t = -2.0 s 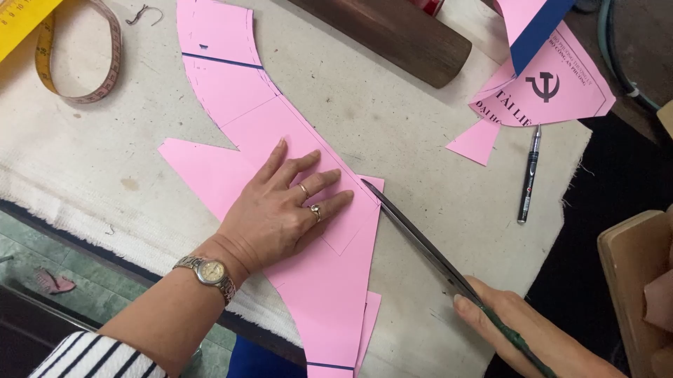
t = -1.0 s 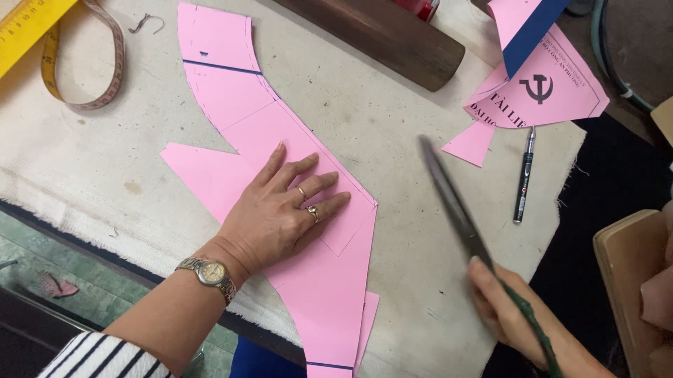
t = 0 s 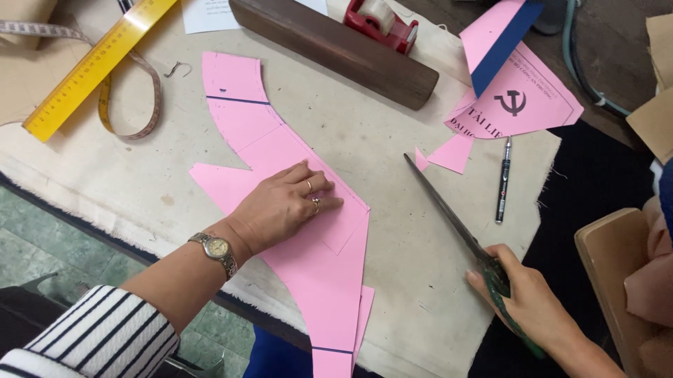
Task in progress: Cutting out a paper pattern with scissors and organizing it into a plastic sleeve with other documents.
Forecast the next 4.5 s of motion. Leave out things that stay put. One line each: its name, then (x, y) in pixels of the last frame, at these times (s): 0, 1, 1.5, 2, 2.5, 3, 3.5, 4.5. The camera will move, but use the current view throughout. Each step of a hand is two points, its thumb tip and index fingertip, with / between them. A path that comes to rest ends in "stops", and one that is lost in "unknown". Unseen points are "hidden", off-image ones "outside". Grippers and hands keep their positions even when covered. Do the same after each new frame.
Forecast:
large green-handled scissors: (480, 255) (481, 331) (452, 314) (455, 322) (439, 329) (426, 335) (427, 340) (420, 338)
left hand: (323, 200)/(339, 199) (328, 214)/(341, 202) (325, 214)/(342, 203) (325, 215)/(341, 202) (326, 218)/(343, 206) stops
right hand: (468, 276)/(477, 270) (485, 364)/(490, 363) (463, 340)/(468, 348) (451, 344)/(465, 359) (437, 351)/(452, 366) (434, 366)/(414, 325) (424, 363)/(430, 376) (415, 361)/(406, 368)

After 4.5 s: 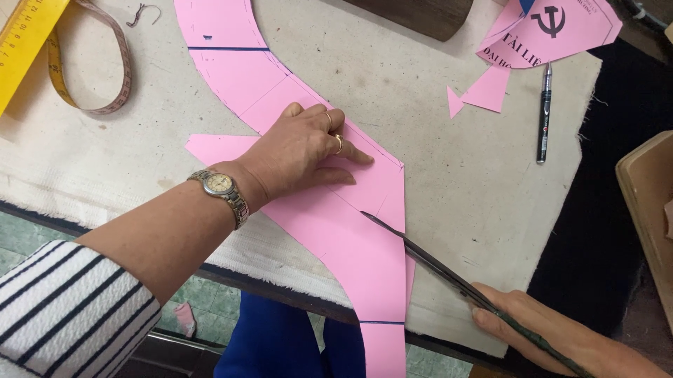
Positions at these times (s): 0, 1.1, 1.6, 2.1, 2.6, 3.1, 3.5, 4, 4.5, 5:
large green-handled scissors: (470, 292) (469, 290) (461, 285) (462, 285) (453, 275) (452, 275) (439, 266) (437, 266) (426, 259) (422, 257)
left hand: (352, 181)/(368, 163) (351, 182)/(369, 162) (351, 182)/(369, 163) (346, 156)/(371, 160) (340, 149)/(361, 159) (335, 145)/(363, 160) (326, 139)/(365, 161) (330, 140)/(364, 159) (327, 140)/(364, 159) (313, 140)/(316, 141)
right hand: (470, 316)/(457, 324) (470, 316)/(447, 307) (457, 305)/(470, 321) (456, 306)/(469, 323) (447, 292)/(448, 305) (447, 293)/(451, 308) (431, 282)/(414, 286) (427, 282)/(402, 273) (411, 272)/(414, 290) (405, 271)/(384, 265)

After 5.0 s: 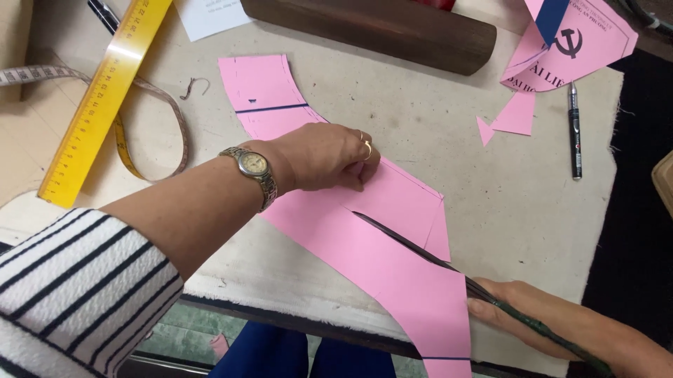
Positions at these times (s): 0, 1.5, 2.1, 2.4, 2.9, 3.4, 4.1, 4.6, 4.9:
large green-handled scissors: (473, 289) (447, 269) (435, 263) (430, 261) (439, 275) (527, 255) (498, 296) (422, 358) outside
long curved pink paper offcut: (393, 281) (393, 281) (393, 281) (393, 281) (393, 281) (451, 257) (514, 103) stops
left hand: (352, 183)/(356, 184) (342, 171)/(358, 182) (342, 172)/(358, 183) (343, 173)/(358, 183) (344, 173)/(359, 183) (347, 167)/(358, 183) (363, 185)/(358, 176) (356, 196)/(400, 219) (368, 212)/(399, 219)
right hand: (460, 305)/(434, 297) (441, 286)/(445, 303) (425, 278)/(455, 292) (422, 275)/(450, 289) (432, 300)/(447, 300) (532, 281)/(525, 258) (484, 307)/(492, 324) (409, 368)/outside outside

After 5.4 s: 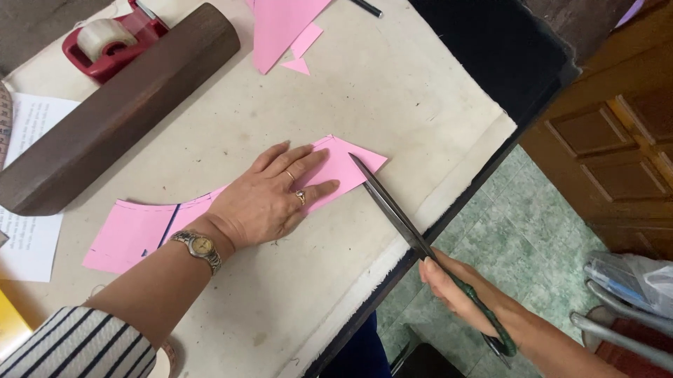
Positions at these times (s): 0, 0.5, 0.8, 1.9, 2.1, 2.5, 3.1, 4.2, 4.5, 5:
large green-handled scissors: (426, 253) (425, 251) (422, 251) (425, 251) (424, 250) (417, 241) (411, 234) (428, 185) (419, 110) (404, 95)
pink triangular paper scrap: (370, 160) (370, 160) (370, 160) (370, 160) (370, 160) (370, 160) (370, 160) (370, 160) (370, 160) (358, 153)
left hand: (311, 204)/(336, 184) (311, 204)/(338, 183) (311, 205)/(337, 184) (312, 206)/(338, 183) (311, 205)/(337, 183) (311, 206)/(334, 174) (311, 207)/(333, 174) (310, 206)/(331, 172) (304, 205)/(328, 176) (311, 186)/(321, 160)
right hand: (423, 260)/(426, 283) (420, 261)/(406, 250) (416, 262)/(404, 263) (414, 261)/(421, 274) (416, 260)/(429, 281) (410, 250)/(404, 234) (400, 241)/(393, 234) (409, 200)/(423, 203) (414, 143)/(436, 107) (358, 167)/(362, 150)

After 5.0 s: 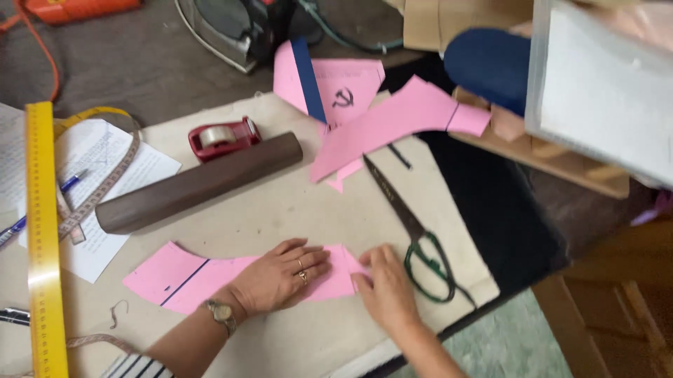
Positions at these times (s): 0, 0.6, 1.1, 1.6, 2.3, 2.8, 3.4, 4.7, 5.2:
long curved pink paper offcut: (405, 113) (397, 121) (363, 129) (428, 52) (359, 150) (399, 189) (386, 172) (394, 201) (418, 222)
printed pink paper with blue stripe: (331, 89) (331, 89) (331, 89) (332, 74) (320, 210) (339, 248) (353, 198) (376, 216) (390, 222)
pink triangular paper scrap: (357, 269) (458, 80) (442, 88) (418, 101) (418, 101) (418, 101) (418, 101) (418, 101) (376, 135)
left hand: (311, 282)/(326, 264) (338, 162)/(320, 151) (318, 98)/(303, 118) (328, 85)/(323, 85) (306, 128)/(303, 114) (302, 168)/(330, 178) (378, 262)/(372, 226) (387, 201)/(346, 176) (348, 165)/(332, 165)
right hand: (355, 277)/(363, 265) (415, 143)/(413, 137) (381, 118)/(385, 116) (468, 17)/outside (366, 127)/(374, 114) (393, 175)/(403, 158) (406, 157)/(412, 151) (415, 196)/(421, 159) (443, 196)/(437, 190)

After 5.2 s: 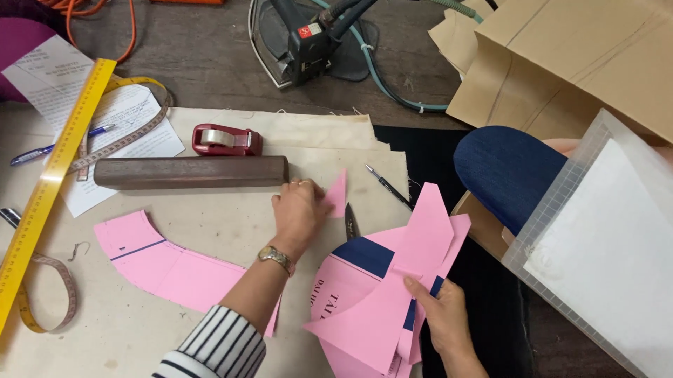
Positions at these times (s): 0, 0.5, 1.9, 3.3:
long curved pink paper offcut: (394, 289) (392, 288) (356, 208) (395, 268)
printed pink paper with blue stripe: (352, 278) (347, 275) (383, 220) (437, 275)
pink triangular paper scrap: (336, 196) (308, 218) hidden hidden
left hand: (334, 205)/(319, 199) (305, 229)/(299, 217) (331, 216)/(335, 188) (402, 288)/(367, 243)

